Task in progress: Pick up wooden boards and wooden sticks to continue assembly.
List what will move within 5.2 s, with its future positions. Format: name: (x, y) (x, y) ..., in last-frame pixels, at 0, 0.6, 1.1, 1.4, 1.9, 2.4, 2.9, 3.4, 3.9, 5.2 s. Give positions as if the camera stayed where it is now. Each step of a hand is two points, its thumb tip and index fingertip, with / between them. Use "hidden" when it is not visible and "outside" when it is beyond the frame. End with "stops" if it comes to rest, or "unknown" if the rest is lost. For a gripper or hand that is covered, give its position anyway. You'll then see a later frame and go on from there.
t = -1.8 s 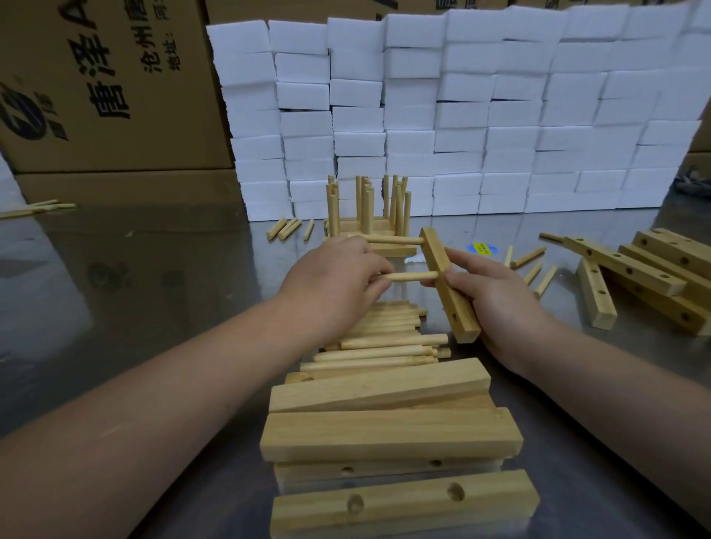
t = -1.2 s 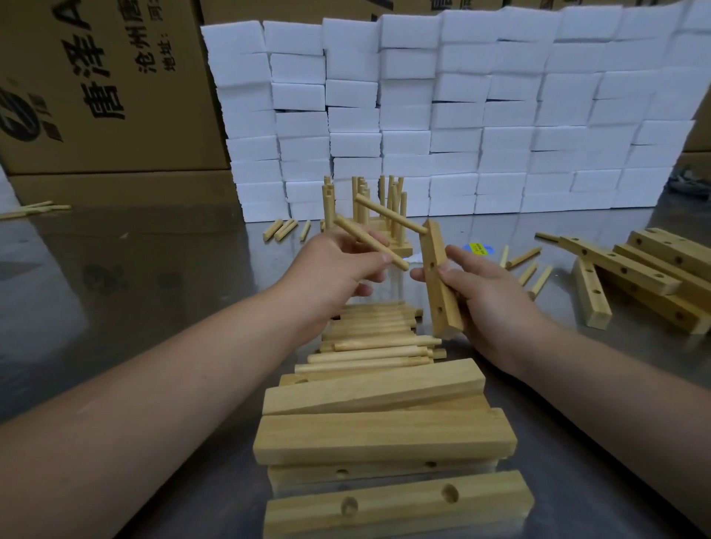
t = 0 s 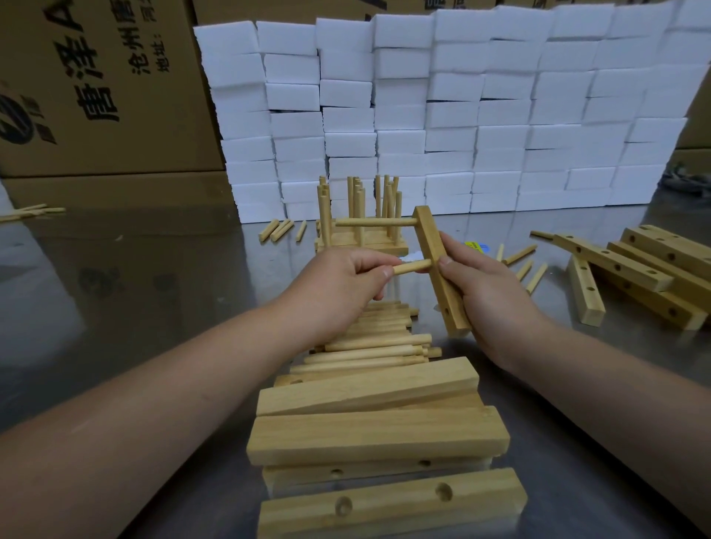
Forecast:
wooden board with a peg: (441, 270) (436, 269) (435, 271) (434, 267) (466, 268) (449, 274) (459, 264) (465, 257) (465, 253) (446, 252)
wooden stick: (400, 269) (398, 267) (402, 268) (404, 265) (422, 247) (398, 258) (412, 242) (416, 238) (414, 238) (409, 209)
wooden stick: hidden hidden hidden hidden (375, 304) (355, 305) (407, 291) (422, 286) (428, 288) (394, 260)
left hand: (392, 260)/(412, 256) (393, 264)/(399, 272) (397, 262)/(399, 284) (398, 253)/(404, 281) (360, 298)/(364, 311) (348, 301)/(349, 304) (406, 277)/(407, 289) (415, 279)/(432, 284) (417, 282)/(420, 294) (379, 197)/(389, 239)
right hand: (435, 254)/(421, 226) (430, 241)/(405, 237) (427, 242)/(406, 222) (432, 241)/(414, 218) (476, 248)/(450, 243) (452, 253)/(426, 244) (463, 247)/(435, 245) (474, 239)/(448, 232) (474, 235)/(453, 214) (449, 238)/(444, 232)

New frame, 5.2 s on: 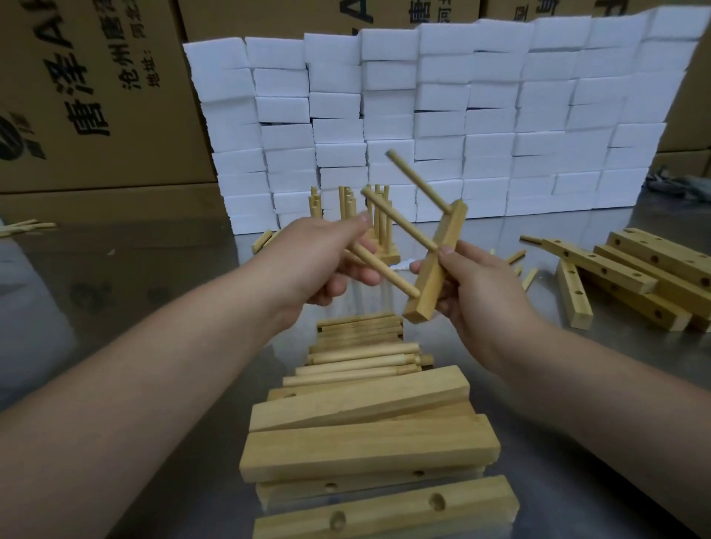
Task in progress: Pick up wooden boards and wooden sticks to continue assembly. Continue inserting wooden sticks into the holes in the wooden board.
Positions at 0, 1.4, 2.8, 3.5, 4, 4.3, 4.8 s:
wooden board with a peg: (435, 261) (353, 290) (360, 264) (352, 264) stops
wooden stick: (399, 219) (344, 254) (354, 229) stops
wooden stick: (384, 270) (300, 261) (317, 232) stops
left hand: (367, 209)/(378, 250) (310, 283)/(303, 284) (325, 260)/(312, 266) (314, 266)/(322, 282) (336, 312)/(346, 315) (339, 313)/(346, 320) (340, 315)/(340, 320)
right hand: (439, 247)/(434, 240) (412, 285)/(401, 288) (400, 290)/(390, 295) (404, 291)/(391, 295) (447, 266)/(431, 267) (476, 295)/(479, 292) (397, 300)/(383, 293)

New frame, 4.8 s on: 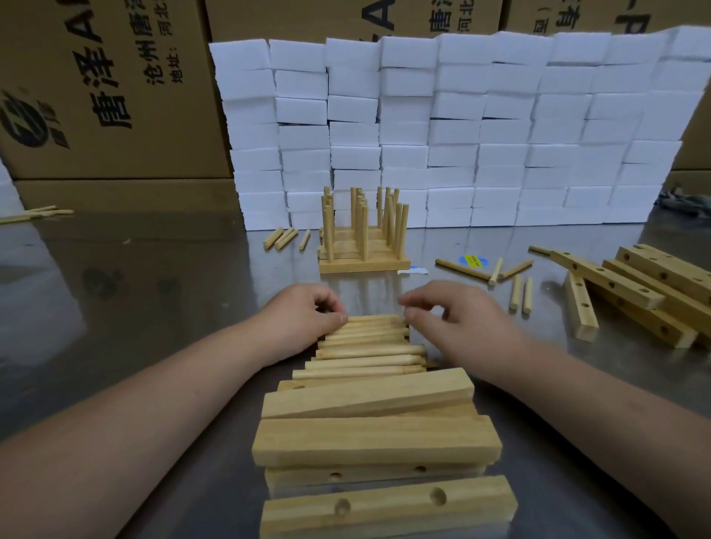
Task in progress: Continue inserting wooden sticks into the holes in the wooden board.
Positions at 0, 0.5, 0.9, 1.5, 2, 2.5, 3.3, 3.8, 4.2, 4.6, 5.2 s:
wooden board with holes: (367, 395) (366, 396) (366, 395) (440, 300) (429, 302) (427, 305) (423, 306) (419, 303) (420, 301) (420, 303) (449, 290)
wooden stick: (368, 318) (360, 317) (357, 318) (354, 318) (350, 271) (356, 275) (353, 274) (354, 271) (355, 271) (356, 273) (386, 247)
left hand: (348, 314)/(348, 319) (352, 315)/(357, 320) (348, 311)/(348, 313) (356, 313)/(354, 318) (339, 271)/(355, 263) (344, 281)/(358, 259) (340, 274)/(350, 279) (339, 262)/(354, 282) (345, 272)/(354, 270) (342, 268)/(357, 284) (354, 307)/(359, 318)
right hand: (405, 302)/(392, 294) (342, 420)/(331, 397) (344, 415)/(347, 390) (435, 272)/(406, 295) (421, 287)/(406, 267) (413, 295)/(399, 268) (411, 296)/(395, 268) (408, 293)/(397, 258) (414, 289)/(400, 253) (412, 292)/(400, 255) (448, 281)/(430, 274)

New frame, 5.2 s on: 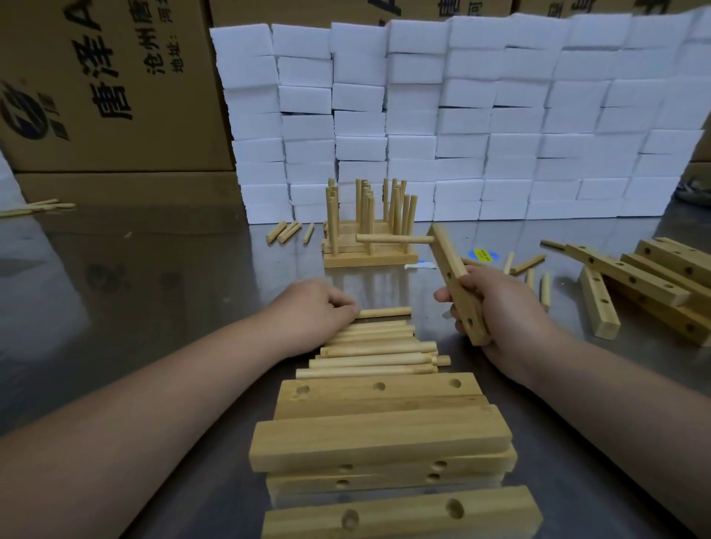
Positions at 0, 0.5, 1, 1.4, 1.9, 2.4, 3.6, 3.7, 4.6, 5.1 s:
wooden board with holes: (459, 284) (448, 281) (442, 277) (439, 280) (436, 274) (437, 272) (450, 266) (446, 270) (457, 260) (461, 257)
wooden stick: (394, 239) (386, 232) (378, 229) (374, 231) (368, 228) (367, 225) (392, 215) (388, 216) (401, 203) (406, 198)
wooden stick: (375, 313) (387, 271) (393, 271) (393, 276) (396, 274) (399, 273) (401, 259) (396, 259) (403, 243) (406, 241)
wooden stick: (370, 325) (370, 325) (370, 325) (370, 325) (370, 325) (370, 325) (376, 325) (376, 323) (418, 297) (420, 298)
left hand: (360, 302)/(365, 314) (360, 266)/(370, 275) (382, 267)/(400, 264) (386, 273)/(403, 278) (385, 267)/(391, 265) (385, 267)/(394, 290) (373, 320)/(375, 324) (373, 321)/(371, 323) (407, 292)/(429, 287) (414, 297)/(430, 293)
right hand: (459, 275)/(440, 268) (445, 271)/(427, 258) (441, 265)/(416, 252) (438, 262)/(410, 248) (440, 258)/(418, 226) (440, 259)/(421, 226) (460, 254)/(437, 243) (457, 254)/(432, 241) (464, 254)/(439, 252) (464, 244)/(446, 244)

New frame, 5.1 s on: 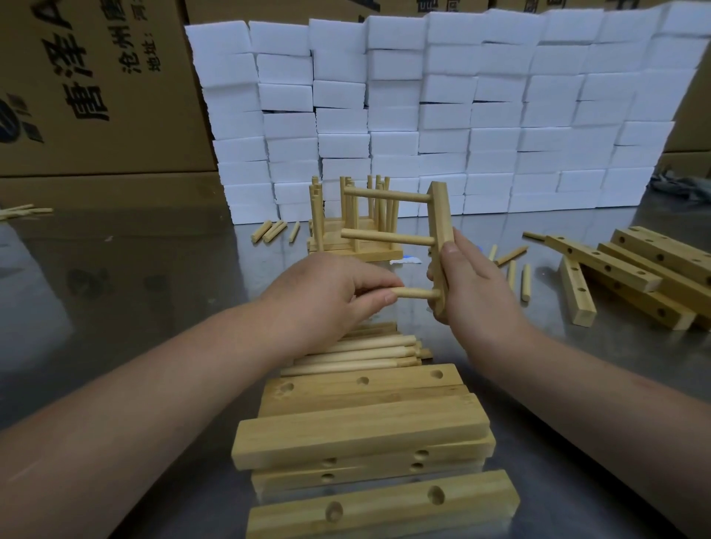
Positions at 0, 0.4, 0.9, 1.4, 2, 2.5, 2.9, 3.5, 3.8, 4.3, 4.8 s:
wooden board with holes: (442, 251) (444, 245) (442, 240) (437, 254) (444, 257) (412, 283) (368, 268) (356, 287) (358, 281) (361, 270) (358, 262)
wooden stick: (387, 194) (385, 185) (380, 181) (378, 200) (388, 193) (336, 216) (309, 227) (301, 256) (306, 244) (316, 234) (316, 232)
wooden stick: (388, 237) (387, 232) (384, 234) (385, 239) (418, 206) (396, 222) (366, 226) (349, 254) (352, 244) (355, 234) (355, 228)
wooden stick: (402, 292) (408, 292) (415, 298) (408, 292) (459, 225) (473, 231) (421, 224) (397, 252) (395, 243) (397, 236) (394, 226)
left hand: (396, 291)/(412, 288) (403, 289)/(402, 302) (412, 282)/(420, 309) (421, 253)/(414, 286) (362, 268)/(375, 279) (363, 270)/(368, 251) (327, 267)/(326, 257) (309, 280)/(310, 285) (311, 270)/(312, 281) (318, 261)/(308, 259) (322, 259)/(306, 255)
right hand: (444, 238)/(427, 238) (436, 238)/(430, 228) (433, 242)/(424, 222) (436, 247)/(418, 254) (447, 255)/(426, 256) (429, 262)/(391, 290) (457, 247)/(418, 275) (435, 255)/(416, 271) (427, 259)/(411, 271) stops

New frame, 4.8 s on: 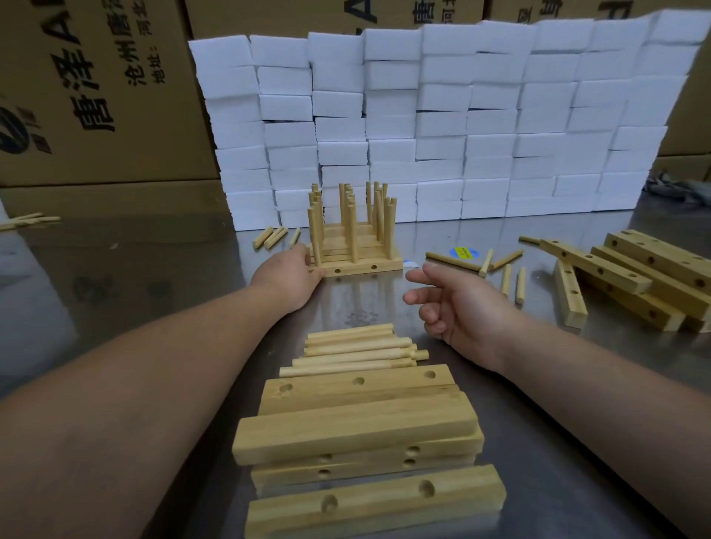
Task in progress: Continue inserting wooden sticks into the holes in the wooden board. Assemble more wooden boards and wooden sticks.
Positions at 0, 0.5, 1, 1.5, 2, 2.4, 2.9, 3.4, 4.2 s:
wooden stick: (350, 331) (350, 331) (350, 331) (350, 331) (350, 331) (350, 331) (348, 330) (348, 330) (344, 314)
left hand: (321, 265)/(306, 260) (322, 261)/(308, 262) (321, 257)/(309, 260) (315, 255)/(305, 259) (352, 309)/(360, 320) (343, 331)/(354, 327) (344, 325)/(349, 329) (344, 324)/(348, 332) (337, 304)/(347, 308)
right hand: (418, 265)/(403, 277) (415, 268)/(401, 277) (413, 271)/(400, 277) (415, 271)/(400, 277) (412, 273)/(399, 278) (426, 266)/(413, 274) (461, 285)/(462, 277) (474, 279)/(488, 264) (324, 440)/(299, 402)

